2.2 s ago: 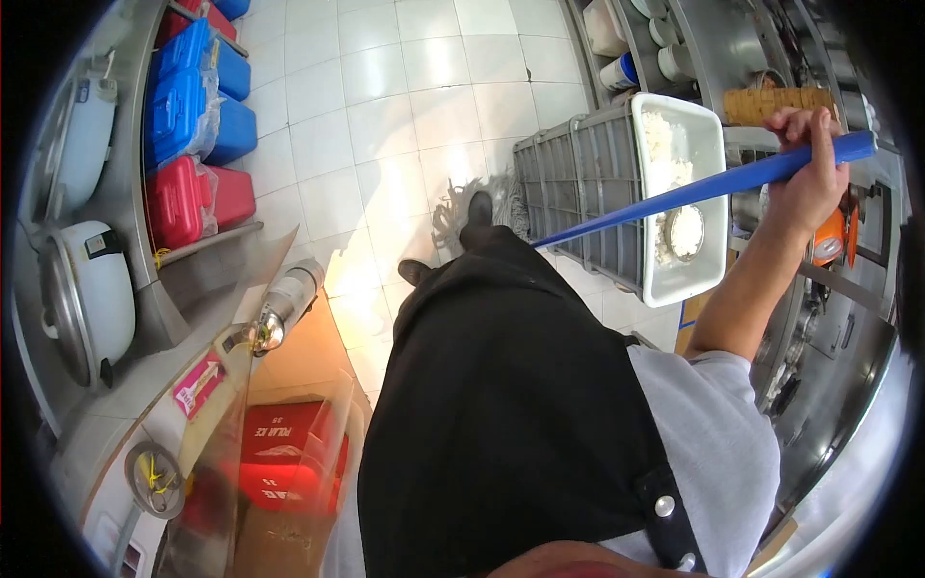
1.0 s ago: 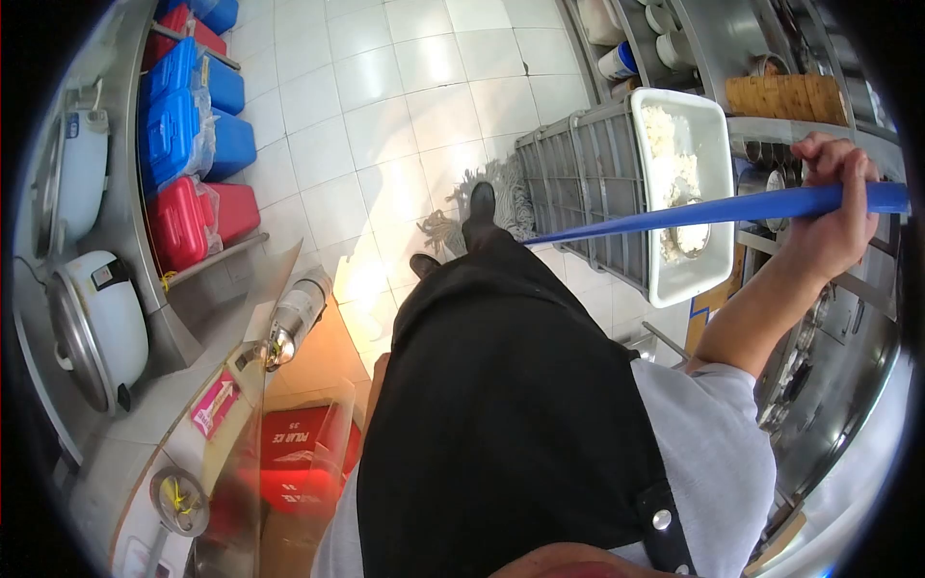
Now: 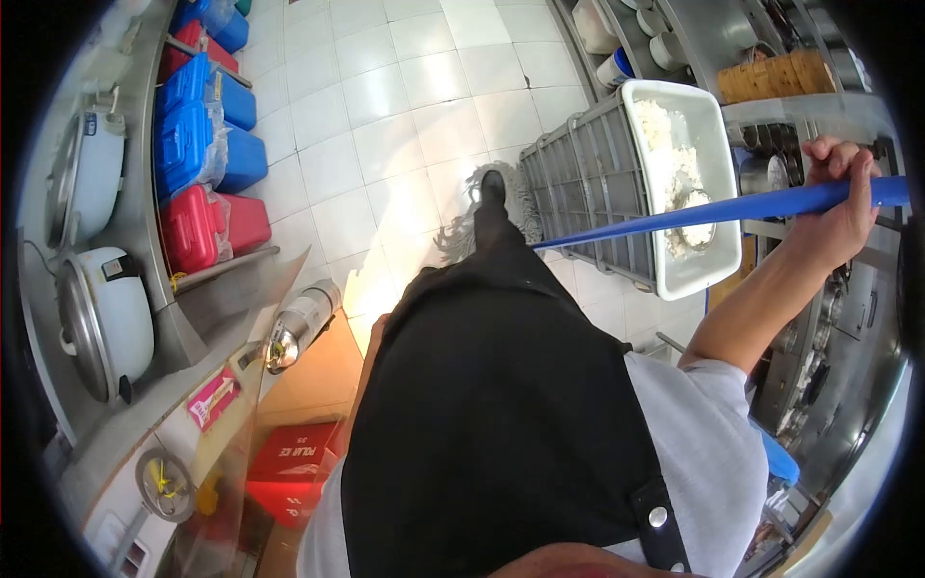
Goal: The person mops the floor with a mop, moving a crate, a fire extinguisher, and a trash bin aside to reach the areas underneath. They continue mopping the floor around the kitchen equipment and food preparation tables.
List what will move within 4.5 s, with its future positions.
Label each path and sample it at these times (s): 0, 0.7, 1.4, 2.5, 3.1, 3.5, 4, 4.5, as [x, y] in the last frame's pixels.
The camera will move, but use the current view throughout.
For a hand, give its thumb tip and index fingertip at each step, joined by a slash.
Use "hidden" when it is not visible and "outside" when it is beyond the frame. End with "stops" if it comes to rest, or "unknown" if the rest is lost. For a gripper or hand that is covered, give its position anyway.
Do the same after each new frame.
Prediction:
string mop with blue handle: [665, 221] [665, 375] [559, 263] [641, 471] [670, 490] [679, 472] [681, 471] [669, 499]
grey crate stack with white rice tub: [639, 188] [639, 188] [639, 188] [639, 188] [639, 188] [646, 179] [606, 181] [541, 226]
left hand: [395, 312]/[395, 314] [615, 358]/[622, 340] [548, 236]/[534, 231] [610, 431]/[605, 425] [634, 293]/[616, 291] [654, 248]/[639, 226] [593, 217]/[583, 170] [508, 307]/[498, 271]
right hand: [862, 158]/[843, 164] [794, 527]/[785, 488] [644, 403]/[640, 399] [692, 555]/[689, 549] outside [728, 566]/[716, 563] [738, 557]/[726, 557] [708, 576]/[698, 574]

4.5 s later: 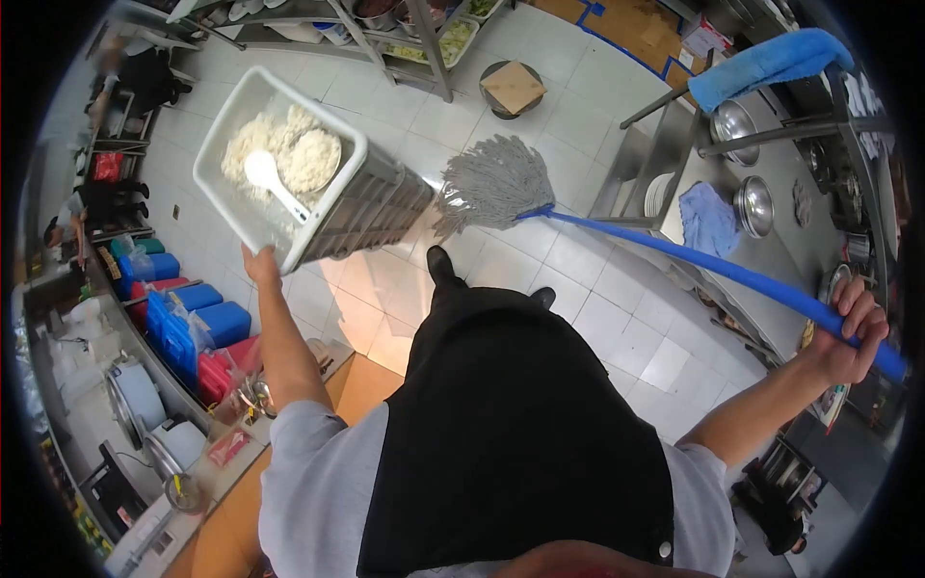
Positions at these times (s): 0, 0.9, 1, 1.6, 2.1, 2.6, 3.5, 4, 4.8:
string mop with blue handle: [658, 244] [683, 274] [679, 283] [517, 160] [611, 241] [587, 226] [579, 218] [593, 240] [402, 100]
grey crate stack with white rice tub: [303, 176] [298, 252] stops
left hand: [270, 245]/[249, 234] [663, 293]/[677, 266] [669, 300]/[672, 286] [484, 160]/[487, 147] [584, 243]/[584, 237] [623, 271]/[622, 268] [557, 219]/[550, 217] [620, 282]/[619, 277] [428, 134]/[422, 113]
right hand: [882, 330]/[861, 340] [852, 387]/[833, 395] [843, 399]/[823, 405] [620, 221]/[604, 224] [736, 352]/[718, 348] [795, 373]/[780, 382] [732, 314]/[713, 317] [818, 388]/[802, 388] [468, 155]/[471, 152]

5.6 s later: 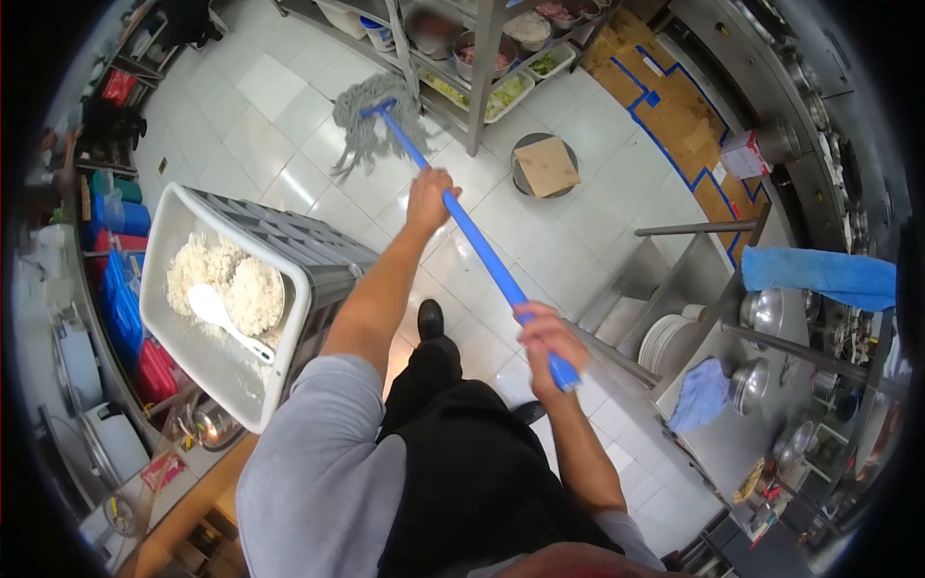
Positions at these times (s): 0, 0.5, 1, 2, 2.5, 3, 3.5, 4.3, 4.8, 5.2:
string mop with blue handle: [454, 207] [455, 231] [573, 351] [498, 269] [415, 253] [589, 454] [650, 507] [668, 505] [676, 494] [656, 465]
grey crate stack with white rice tub: [253, 296] [253, 296] [253, 296] [253, 296] [253, 296] [253, 296] [253, 296] [294, 234] [323, 193] [331, 140]
left hand: [455, 193]/[449, 191] [459, 237]/[454, 219] [530, 310]/[537, 295] [480, 253]/[481, 247] [408, 249]/[406, 225] [625, 471]/[639, 435] [218, 425]/[237, 408] [306, 318]/[302, 321] [310, 296]/[305, 292] [292, 222]/[280, 221]
right hand: [526, 336]/[529, 345] [529, 399]/[540, 406] [647, 524]/[656, 523] [673, 418]/[667, 414] [493, 354]/[498, 354] outside unknown

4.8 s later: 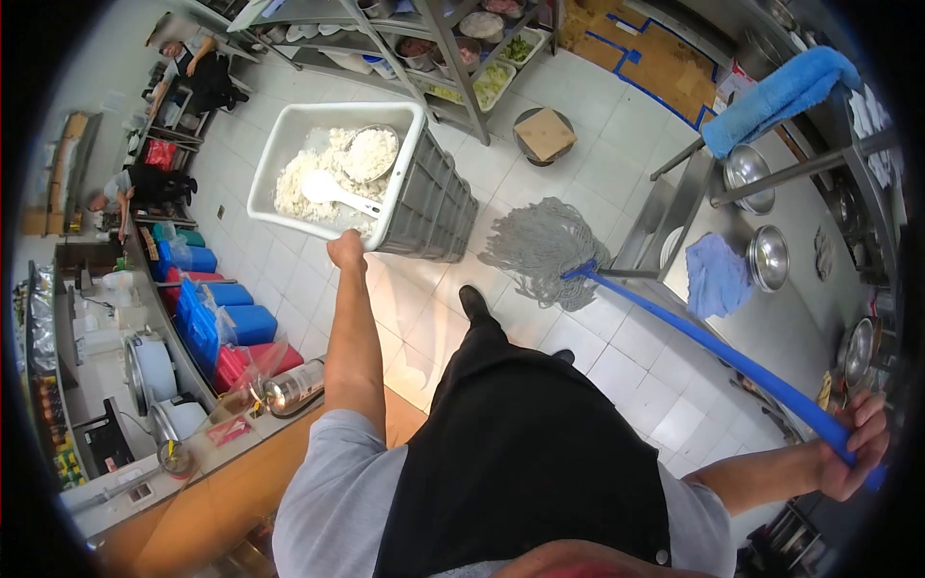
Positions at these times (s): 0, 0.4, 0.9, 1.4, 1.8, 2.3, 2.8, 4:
string mop with blue handle: [672, 318] [622, 270] [562, 237] [573, 241] [596, 260] [578, 242] [593, 277] [615, 283]
grey crate stack with white rice tub: [361, 181] [361, 143] [379, 95] [386, 99] stops
left hand: [354, 233]/[352, 235] [337, 185]/[329, 189] [345, 126]/[342, 132] [480, 198]/[476, 193] [616, 296]/[613, 288] [582, 253]/[573, 251] [550, 279]/[541, 278] [608, 284]/[622, 266]
right hand: [867, 459]/[855, 458] [891, 391]/[873, 405] [900, 306]/[868, 315] unknown

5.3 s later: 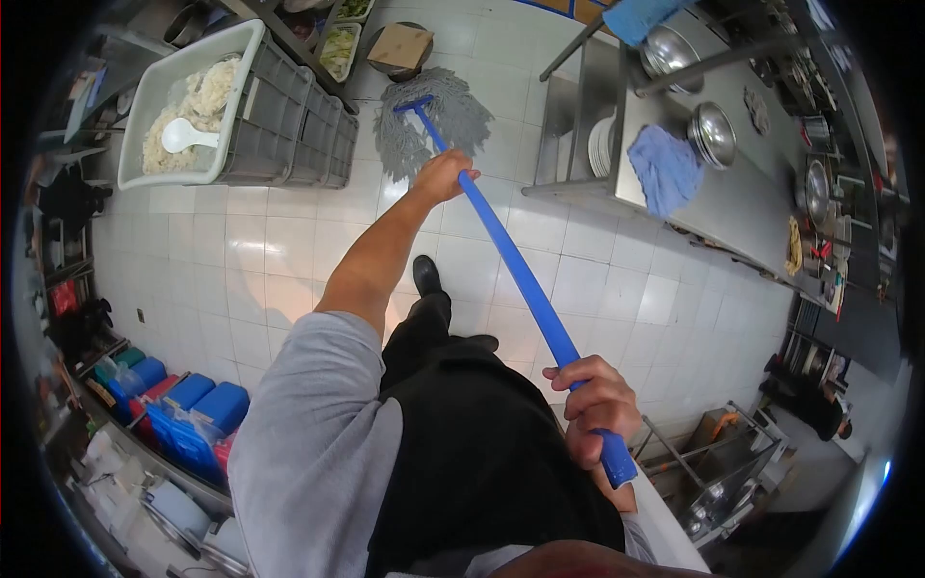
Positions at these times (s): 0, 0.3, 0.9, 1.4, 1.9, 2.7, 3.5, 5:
string mop with blue handle: [484, 211] [458, 144] [451, 134] [473, 186] [519, 184] [513, 124] [525, 129] [531, 406]
round black bin with cardboard on top: [400, 49] [382, 11] outside outside stops
left hand: [474, 175]/[463, 176] [457, 130]/[448, 130] [437, 119]/[437, 106] [465, 150]/[455, 154] [504, 162]/[490, 155] [507, 131]/[513, 110] [516, 124]/[518, 106] [504, 403]/[497, 406]
right hand: [593, 449]/[585, 418] [556, 324]/[552, 313] [503, 237]/[511, 246] [596, 358]/[581, 356] [632, 341]/[627, 357] [525, 221]/[529, 230] [548, 224]/[552, 233] [591, 393]/[593, 392]

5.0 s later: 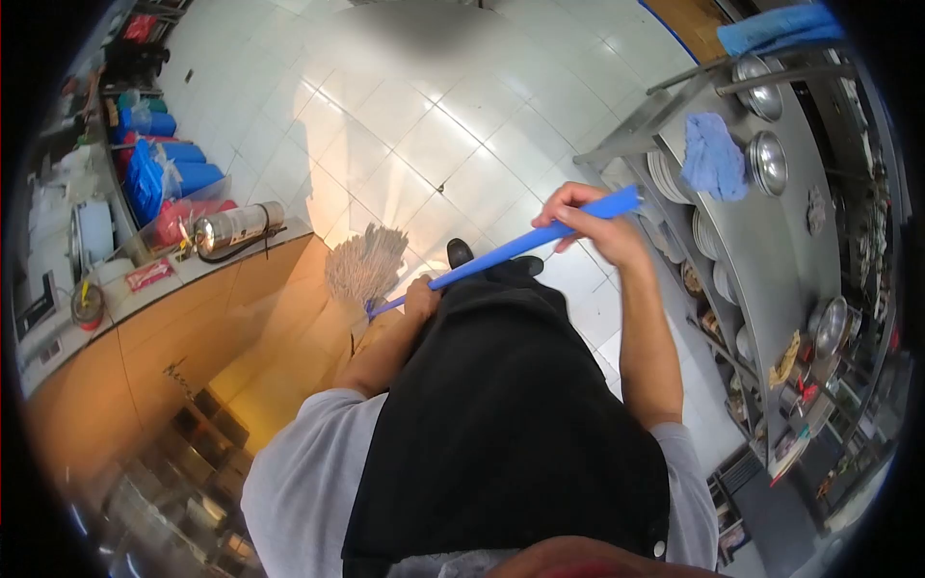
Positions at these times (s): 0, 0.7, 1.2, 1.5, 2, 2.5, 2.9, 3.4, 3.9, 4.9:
string mop with blue handle: [470, 269] [564, 176] [592, 107] [553, 181] [443, 324] [652, 336] [718, 320] [644, 346] [559, 384] [720, 405]
left hand: [440, 286]/[432, 287] [501, 173]/[494, 174] [584, 108]/[574, 105] [566, 180]/[555, 181] [434, 315]/[426, 322] [604, 294]/[592, 303] [689, 258]/[678, 259] [634, 310]/[624, 309] [502, 358]/[488, 360] [700, 381]/[698, 371]
right hand: [557, 205]/[558, 219] [769, 158]/[756, 180] [853, 161]/[820, 169] [834, 141]/[812, 156] [514, 288]/[514, 304] [795, 378]/[779, 379] [810, 462]/[795, 437] [822, 412]/[801, 408] [650, 412]/[642, 418] [749, 470]/[745, 469]

